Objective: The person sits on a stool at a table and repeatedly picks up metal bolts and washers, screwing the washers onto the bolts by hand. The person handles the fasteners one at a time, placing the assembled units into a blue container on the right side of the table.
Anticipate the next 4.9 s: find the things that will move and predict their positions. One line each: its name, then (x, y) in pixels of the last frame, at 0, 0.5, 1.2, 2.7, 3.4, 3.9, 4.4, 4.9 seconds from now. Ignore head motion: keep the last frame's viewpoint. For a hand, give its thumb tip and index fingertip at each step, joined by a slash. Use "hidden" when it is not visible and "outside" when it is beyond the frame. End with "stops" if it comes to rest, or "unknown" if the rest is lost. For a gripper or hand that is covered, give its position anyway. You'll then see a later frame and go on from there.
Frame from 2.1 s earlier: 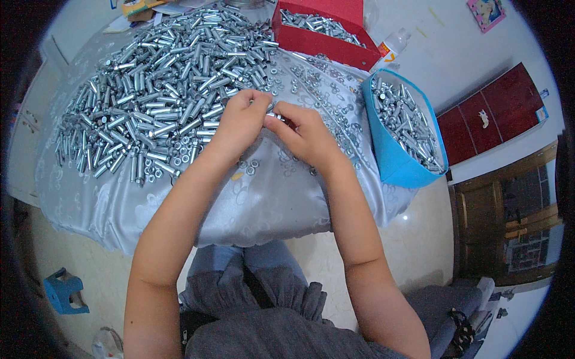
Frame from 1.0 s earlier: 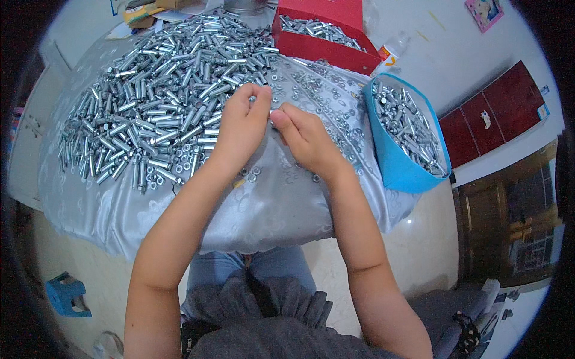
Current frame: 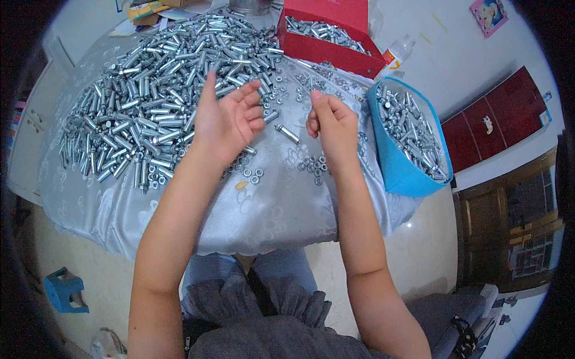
silver metal sleeve: hidden hidden (300, 65) (311, 83) (299, 84) (300, 83) (297, 80) (293, 82)
left hand: (214, 71)/(259, 84) (240, 88)/(249, 97) (259, 90)/(265, 102) (254, 86)/(253, 93) (152, 78)/(160, 73) (156, 86)/(159, 78) (147, 81)/(150, 78) (151, 78)/(150, 76)
right hand: (315, 93)/(312, 115) (307, 104)/(313, 105) (303, 70)/(308, 65) (314, 93)/(311, 93) (304, 94)/(304, 94) (306, 94)/(306, 95) (303, 91)/(304, 90) (299, 94)/(302, 94)

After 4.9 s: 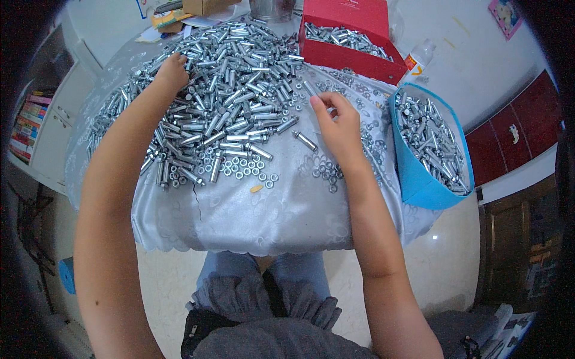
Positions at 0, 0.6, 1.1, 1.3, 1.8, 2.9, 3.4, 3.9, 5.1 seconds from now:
silver metal sleeve: (309, 90) (307, 90) (305, 92) (301, 96) (307, 108) (298, 124) hidden hidden hidden
silver threaded bolt: hidden hidden (197, 46) (254, 57) (288, 102) (275, 122) (301, 122) (299, 115) (294, 116)
left hand: (176, 83)/(176, 82) (179, 79)/(176, 79) (206, 49)/(202, 52) (250, 48)/(259, 57) (284, 102)/(289, 104) (293, 116)/(288, 118) (299, 115)/(303, 122) (297, 111)/(302, 116) (292, 114)/(295, 120)
right hand: (315, 101)/(319, 101) (313, 102)/(317, 101) (311, 104)/(314, 102) (308, 107)/(309, 101) (315, 105)/(315, 89) (296, 130)/(303, 97) (298, 129)/(298, 101) (338, 102)/(339, 98) (348, 113)/(346, 108)

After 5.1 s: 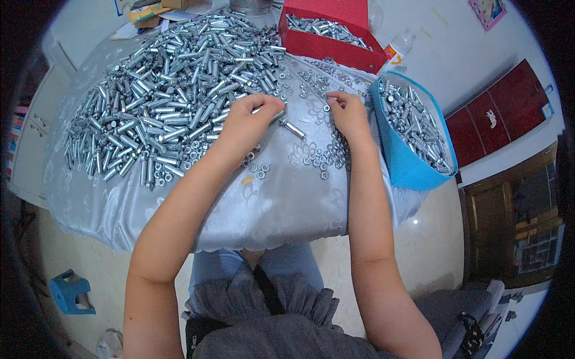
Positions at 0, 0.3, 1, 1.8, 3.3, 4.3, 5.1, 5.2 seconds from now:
flat metal washer: hidden (319, 94) (317, 86) (287, 107) hidden hidden hidden hidden
right hand: (331, 102)/(329, 96) (327, 103)/(322, 95) (317, 90)/(316, 90) (293, 102)/(290, 97) (329, 101)/(326, 93) (324, 92)/(323, 89) stops

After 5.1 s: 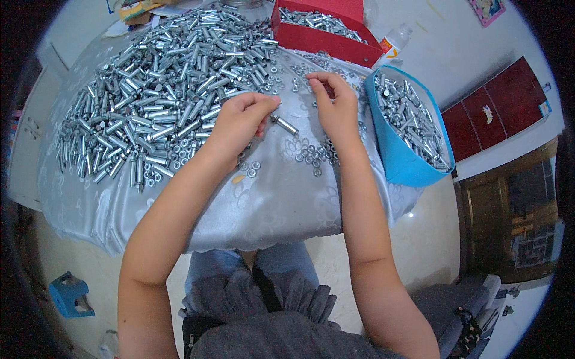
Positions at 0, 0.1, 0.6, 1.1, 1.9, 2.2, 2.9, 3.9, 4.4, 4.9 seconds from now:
silver threaded bolt: (278, 101) (277, 101) (277, 100) (278, 101) (271, 107) (269, 109) (272, 107) (274, 109) (272, 107) (271, 112)
small metal spring washer: (308, 78) (308, 79) (284, 95) (281, 100) (279, 101) (274, 103) (275, 106) (275, 109) (273, 107) hidden
silver hex nut: hidden hidden hidden hidden hidden hidden (314, 96) (301, 91) (284, 98) (277, 108)
right hand: (315, 83)/(312, 79) (315, 84)/(313, 80) (290, 97)/(285, 93) (286, 102)/(280, 95) (283, 103)/(282, 98) (281, 105)/(280, 101) (316, 100)/(320, 98) (303, 95)/(304, 93) (287, 104)/(285, 94) (285, 114)/(279, 100)

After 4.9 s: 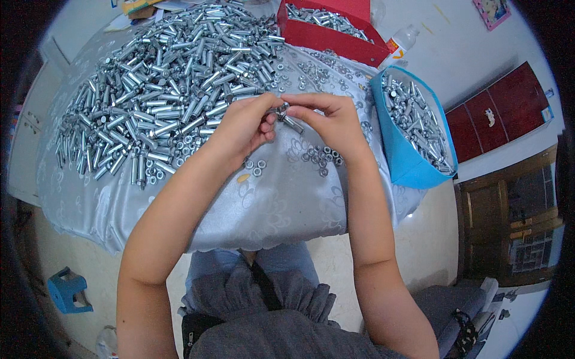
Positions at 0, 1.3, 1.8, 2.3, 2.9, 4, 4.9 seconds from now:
left hand: (279, 99)/(278, 107) (276, 91)/(272, 105) (279, 92)/(273, 106) (280, 93)/(273, 106) (281, 93)/(275, 108) (284, 91)/(285, 102) (223, 50)/(253, 68)
right hand: (293, 112)/(287, 98) (291, 114)/(290, 100) (288, 114)/(291, 101) (288, 119)/(291, 106) (287, 116)/(293, 102) (294, 87)/(296, 114) (331, 71)/(327, 94)

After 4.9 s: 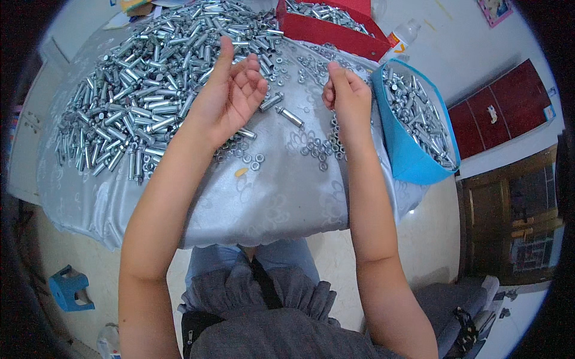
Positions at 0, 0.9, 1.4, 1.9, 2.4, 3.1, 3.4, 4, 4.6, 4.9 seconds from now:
silver metal sleeve: hidden (356, 82) (361, 157) (362, 158) (344, 52) (313, 65) (307, 68) (305, 69) (292, 81) (289, 84)
silver threaded bolt: hidden hidden hidden hidden hidden hidden hidden hidden (263, 63) (253, 78)
left hand: (220, 42)/(251, 60) (180, 53)/(206, 53) (183, 53)/(208, 52) (192, 54)/(216, 56) (223, 44)/(237, 60) (142, 64)/(146, 58) (148, 64)/(146, 63) (140, 52)/(143, 49) (261, 75)/(260, 68) (261, 80)/(259, 76)
right hand: (331, 64)/(328, 87) (343, 73)/(346, 71) (409, 77)/(398, 71) (370, 163)/(367, 153) (343, 69)/(350, 59) (315, 76)/(322, 65) (307, 80)/(313, 66) (305, 80)/(309, 65) (293, 88)/(291, 75) (292, 95)/(289, 81)

